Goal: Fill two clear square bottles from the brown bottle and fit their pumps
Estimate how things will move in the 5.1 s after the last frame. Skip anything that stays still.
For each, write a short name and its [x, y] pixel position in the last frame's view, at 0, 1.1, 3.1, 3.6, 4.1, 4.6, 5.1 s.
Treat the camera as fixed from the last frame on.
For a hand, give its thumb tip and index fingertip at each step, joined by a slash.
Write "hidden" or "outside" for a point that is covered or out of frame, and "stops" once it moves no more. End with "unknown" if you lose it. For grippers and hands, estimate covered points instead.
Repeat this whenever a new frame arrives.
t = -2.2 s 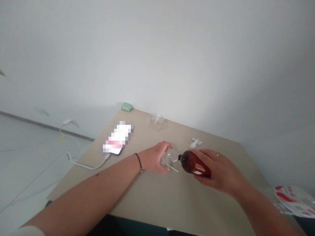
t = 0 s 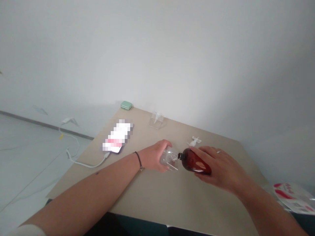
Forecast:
brown bottle: [195, 161] [195, 162] [182, 163] [178, 163] stops
clear square bottle: [170, 158] [169, 158] [163, 138] [165, 140] [167, 139] [173, 134] [172, 126]
left hand: [168, 171]/[172, 147] [168, 170]/[172, 148] [164, 145]/[161, 129] [164, 147]/[162, 131] [165, 147]/[165, 129] [165, 144]/[163, 125] [164, 143]/[164, 126]
right hand: [198, 168]/[190, 147] [198, 169]/[190, 147] [179, 169]/[190, 151] [197, 157]/[187, 147] [170, 148]/[171, 129] [174, 139]/[181, 122] [173, 131]/[179, 116]

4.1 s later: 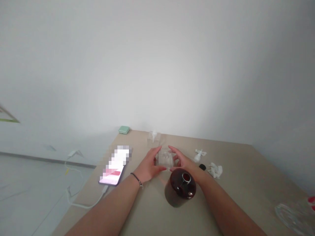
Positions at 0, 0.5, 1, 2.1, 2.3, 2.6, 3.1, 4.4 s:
brown bottle: [180, 187] [180, 187] [180, 187] [180, 187] [180, 187] [180, 187] [180, 187] [191, 150]
clear square bottle: [165, 159] [171, 152] [169, 143] stops
left hand: [166, 168]/[163, 147] [164, 165]/[159, 144] [163, 164]/[160, 145] [159, 164]/[164, 152] [162, 164]/[168, 155] [171, 202]/[173, 161] [179, 211]/[175, 162] [196, 156]/[186, 141]
right hand: [170, 169]/[169, 147] [173, 158]/[178, 136] [172, 148]/[175, 131] [205, 162]/[202, 158] [201, 163]/[199, 159] [201, 167]/[199, 158] [203, 167]/[199, 158] [207, 159]/[203, 155]

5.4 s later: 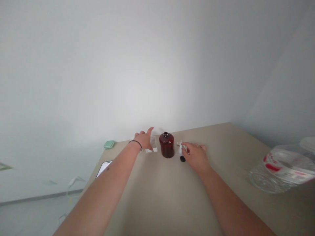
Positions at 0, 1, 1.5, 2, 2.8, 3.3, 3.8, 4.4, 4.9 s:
clear square bottle: [153, 144] [152, 173] [154, 180] [155, 178] [153, 182] [152, 179] [155, 179] [158, 178] [158, 175]
crumpled white tissue: hidden hidden [191, 159] [166, 160] [140, 184] [137, 189] [155, 179] [150, 183] [152, 183]
left hand: [152, 150]/[153, 127] [152, 184]/[151, 154] [154, 191]/[153, 159] [159, 195]/[147, 157] [159, 194]/[154, 159] [159, 196]/[153, 159] [161, 195]/[152, 159] [162, 191]/[152, 160] [155, 179]/[151, 163]
right hand: [184, 147]/[181, 145] [188, 151]/[183, 152] [194, 160]/[190, 157] [169, 160]/[168, 155] [147, 181]/[144, 183] [147, 190]/[146, 198] [162, 179]/[155, 169] [155, 192]/[153, 180] [150, 205]/[146, 183]

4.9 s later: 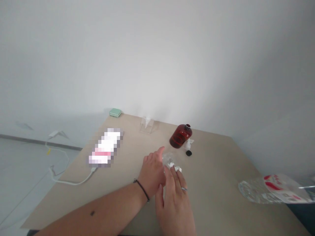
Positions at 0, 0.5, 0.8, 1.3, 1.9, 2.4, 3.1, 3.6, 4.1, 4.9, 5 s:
crumpled white tissue: [175, 168] [188, 169] [204, 154] [205, 155] stops
white pump dispenser: [188, 144] [188, 144] [188, 144] [188, 144] [189, 141] [200, 149] [169, 153] stops
left hand: [165, 163]/[163, 148] [171, 174]/[165, 147] [169, 174]/[164, 143] [167, 170]/[162, 141] [168, 170]/[163, 141] [169, 171]/[163, 141] [169, 171]/[164, 141] [169, 169]/[173, 146] [169, 169]/[174, 147] [168, 169]/[176, 148] [169, 169]/[176, 149]
right hand: [163, 185]/[163, 166] [191, 171]/[185, 163] [200, 153]/[199, 148] [189, 149]/[193, 150] [189, 147]/[187, 144] [198, 150]/[197, 142] [167, 156]/[169, 151] [170, 156]/[168, 149] [170, 155]/[167, 148] [167, 155]/[166, 150] [168, 156]/[165, 150]

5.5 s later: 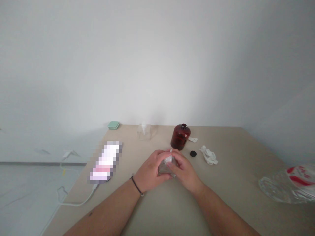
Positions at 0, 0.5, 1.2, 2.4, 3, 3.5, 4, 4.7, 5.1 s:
right hand: [166, 161]/[163, 156] [165, 162]/[165, 156] [176, 153]/[172, 156] [181, 150]/[171, 156] [178, 150]/[168, 153] [180, 150]/[171, 157] [178, 150]/[167, 152] [166, 163]/[167, 160] [165, 161]/[169, 160]

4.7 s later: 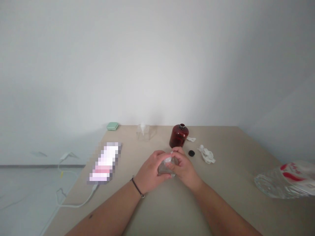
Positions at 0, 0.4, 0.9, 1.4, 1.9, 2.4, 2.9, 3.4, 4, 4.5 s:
clear square bottle: [166, 167] [166, 167] [167, 164] [165, 163] [166, 163] [165, 163] [166, 164] [162, 158] [156, 134] [155, 134]
white pump dispenser: [168, 159] [169, 159] [169, 157] [166, 155] [166, 156] [168, 156] [169, 156] [167, 150] [155, 127] [154, 128]
left hand: [169, 176]/[172, 155] [169, 175]/[172, 155] [171, 175]/[163, 148] [171, 176]/[166, 148] [171, 176]/[164, 146] [170, 175]/[164, 147] [171, 176]/[164, 147] [165, 164]/[155, 143] [147, 146]/[148, 144] [150, 147]/[151, 145]
right hand: [165, 162]/[166, 159] [165, 161]/[168, 159] [167, 160]/[170, 155] [166, 155]/[166, 156] [166, 157]/[167, 158] [164, 154]/[169, 155] [166, 157]/[166, 156] [165, 148]/[166, 148] [155, 125]/[154, 125] [152, 127]/[153, 125]

